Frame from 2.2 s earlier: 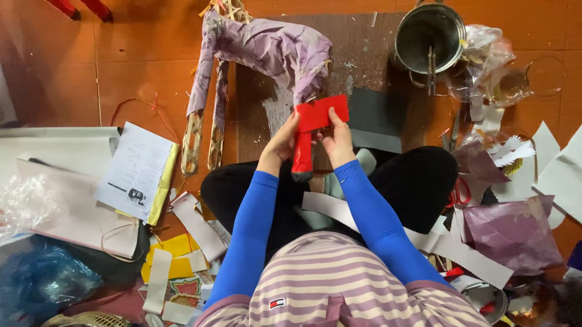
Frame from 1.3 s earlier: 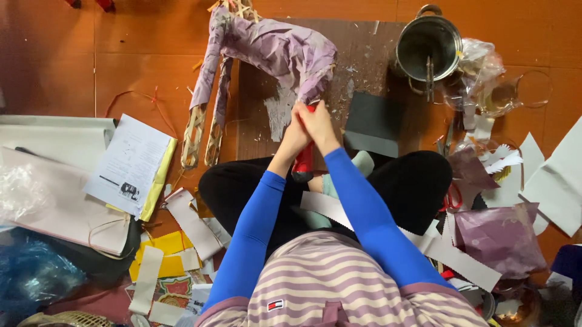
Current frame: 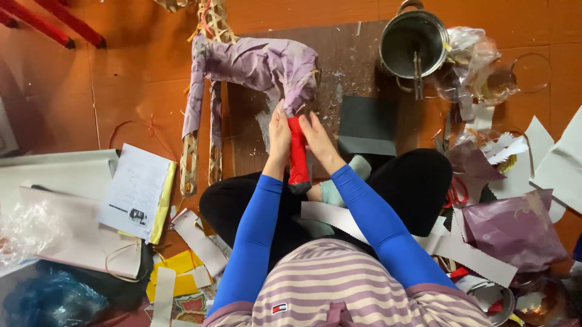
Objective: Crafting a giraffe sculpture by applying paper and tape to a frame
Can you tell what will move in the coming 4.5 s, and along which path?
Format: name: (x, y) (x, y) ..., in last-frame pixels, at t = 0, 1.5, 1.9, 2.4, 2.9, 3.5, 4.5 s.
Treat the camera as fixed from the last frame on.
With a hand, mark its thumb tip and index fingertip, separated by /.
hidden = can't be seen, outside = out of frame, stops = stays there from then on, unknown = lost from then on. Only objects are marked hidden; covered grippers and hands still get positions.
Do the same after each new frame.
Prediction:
paper-covered bamboo giraffe frame: (261, 64) (245, 64) (237, 66) (238, 67) (240, 69) (243, 68) (235, 72)
thin glue stick: (416, 75) (373, 84) (331, 144) (287, 138) (290, 131) (322, 150) (408, 73)
left hand: (279, 108)/(283, 99) (267, 99)/(281, 96) (259, 103)/(279, 93) (254, 107)/(280, 95) (255, 109)/(279, 96) (258, 106)/(279, 96) (277, 134)/(263, 106)
right hand: (298, 115)/(307, 109) (375, 105)/(368, 102) (335, 132)/(325, 120) (312, 165)/(299, 147) (310, 164)/(297, 140) (334, 165)/(329, 150) (297, 104)/(314, 83)

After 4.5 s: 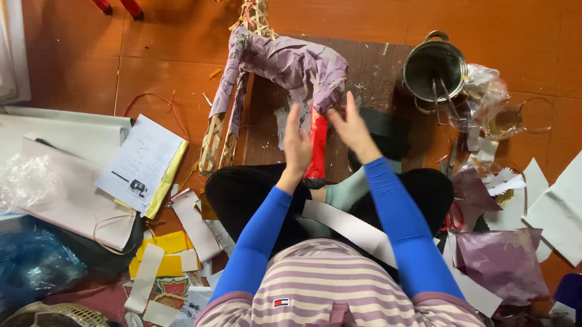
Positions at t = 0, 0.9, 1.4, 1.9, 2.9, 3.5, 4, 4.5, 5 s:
paper-covered bamboo giraffe frame: (291, 64) (298, 46) (292, 50) (292, 50) (292, 50) (292, 50) (292, 50) (292, 50) (285, 46)
short red paper strip: (319, 121) (320, 94) (348, 70) stops
creased black paper sheet: (382, 136) (382, 136) (375, 140) (314, 160) (304, 167) (274, 182) (262, 160) (246, 149) (249, 141)
left hand: (304, 134)/(299, 105) (322, 144)/(324, 139) (339, 134)/(334, 129) (305, 179)/(299, 165) (288, 167)/(285, 170) (257, 175)/(260, 176) (241, 153)/(258, 154) (232, 148)/(267, 150) (267, 134)/(262, 134)
right hand: (329, 109)/(347, 94) (343, 119)/(351, 103) (368, 152)/(369, 145) (306, 180)/(306, 173) (292, 181)/(290, 178) (325, 172)/(319, 157) (295, 155)/(297, 133) (267, 157)/(269, 153) (263, 133)/(265, 126)

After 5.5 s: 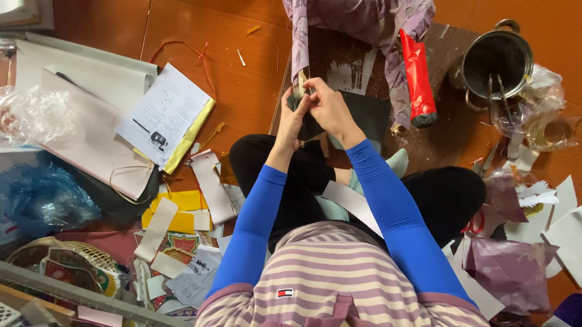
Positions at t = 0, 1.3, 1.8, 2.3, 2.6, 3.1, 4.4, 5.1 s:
paper-covered bamboo giraffe frame: (356, 15) (354, 24) (355, 31) (355, 27) (352, 25) (352, 21) (352, 30) (350, 38)
creased black paper sheet: (298, 102) (305, 116) (303, 114) (299, 115) (300, 115) (298, 115) (304, 140) hidden
left hand: (306, 94)/(292, 88) (318, 100)/(308, 89) (319, 102)/(306, 94) (314, 102)/(305, 99) (315, 106)/(304, 100) (313, 106)/(304, 101) (287, 156)/(288, 148) (293, 140)/(289, 125)
right hand: (306, 105)/(301, 87) (309, 114)/(312, 107) (322, 119)/(318, 95) (300, 138)/(302, 103) (299, 136)/(300, 108) (298, 136)/(299, 107) (317, 149)/(317, 118) (299, 146)/(297, 120)

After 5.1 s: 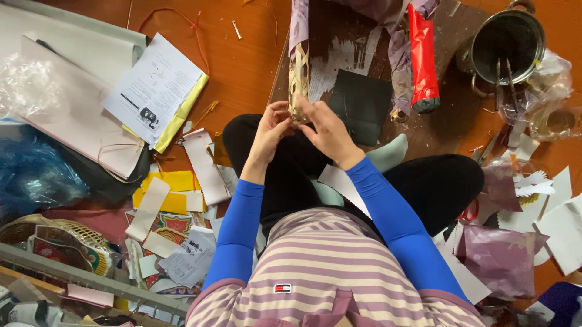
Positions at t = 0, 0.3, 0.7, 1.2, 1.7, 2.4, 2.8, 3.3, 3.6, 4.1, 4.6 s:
paper-covered bamboo giraffe frame: (359, 7) (360, 2) outside outside outside (372, 12) stops
creased black paper sheet: hidden hidden hidden hidden hidden (344, 132) (332, 138) (348, 123) (346, 129) (354, 142) (357, 130)
left hand: (293, 120)/(289, 104) (290, 122)/(290, 102) (291, 131)/(295, 122) (298, 108)/(292, 109) (295, 112)/(296, 111) (270, 122)/(267, 110) (321, 127)/(312, 113) (336, 126)/(333, 128) (338, 133)/(333, 132) (336, 151)/(336, 142) (340, 149)/(343, 145)
right hand: (299, 127)/(298, 98) (298, 120)/(291, 98) (295, 119)/(295, 105) (297, 114)/(294, 103) (293, 112)/(294, 99) (363, 122)/(365, 122) (350, 129)/(346, 125) (385, 121)/(388, 113) (367, 135)/(374, 123) (377, 148)/(382, 133) (382, 145)/(388, 147)

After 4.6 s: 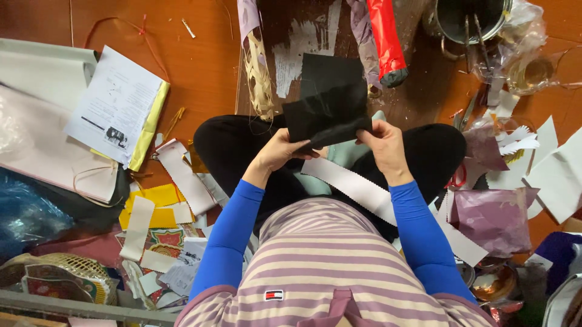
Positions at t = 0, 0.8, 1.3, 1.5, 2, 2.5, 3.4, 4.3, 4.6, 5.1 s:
paper-covered bamboo giraffe frame: (309, 5) (309, 5) (309, 5) (309, 5) (309, 5) outside outside outside outside (302, 22)
creased black paper sheet: (327, 120) (314, 129) (268, 110) (269, 113) (257, 99) (258, 94) (277, 99) (272, 100) (268, 100) (261, 102)
left hand: (313, 144)/(315, 138) (294, 140)/(293, 138) (245, 113)/(247, 102) (243, 110)/(251, 99) (262, 107)/(255, 97) (254, 78)/(257, 84) (278, 81)/(248, 62) (283, 86)/(262, 68) (283, 85)/(265, 71) (275, 82)/(265, 80)
right hand: (355, 132)/(361, 133) (322, 138)/(323, 129) (282, 121)/(286, 115) (306, 127)/(299, 105) (265, 91)/(268, 90) (256, 84)/(256, 64) (297, 90)/(287, 82) (273, 90)/(276, 86) (272, 85)/(272, 85) (269, 82)/(271, 85)

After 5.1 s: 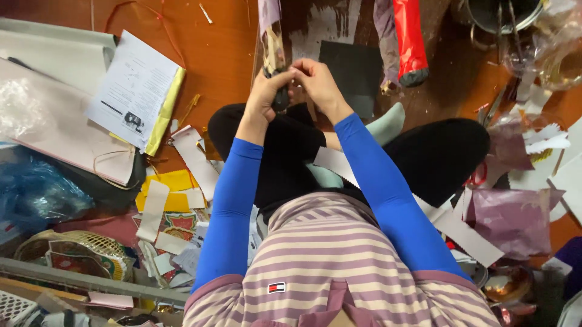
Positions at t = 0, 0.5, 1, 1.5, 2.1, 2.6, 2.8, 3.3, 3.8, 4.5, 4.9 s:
paper-covered bamboo giraffe frame: (332, 5) (344, 9) outside outside outside outside outside outside outside outside outside
creased black paper sheet: (279, 91) (277, 97) (276, 94) (275, 95) (282, 99) (280, 97) (283, 109) (283, 109) (283, 109) (291, 107) (290, 116)
long red paper strip with white back: hidden (404, 198) (401, 146) (509, 105) (478, 49) (365, 98) (359, 97) (362, 91) (366, 88) (363, 80) (368, 107)
left hand: (295, 70)/(285, 68) (290, 76)/(280, 75) (291, 76)/(281, 76) (290, 76)/(280, 75) (297, 80)/(289, 71) (246, 49)/(278, 50) (228, 84)/(253, 80) (271, 85)/(269, 84) (272, 84)/(267, 83) (297, 87)/(280, 74) (293, 84)/(281, 73)
right hand: (289, 69)/(291, 73) (354, 165)/(356, 148) (409, 122)/(403, 121) outside outside (287, 87)/(274, 70) (276, 94)/(259, 81) (303, 97)/(301, 120) (296, 83)/(308, 94) (307, 82)/(303, 94) (270, 72)/(275, 77)

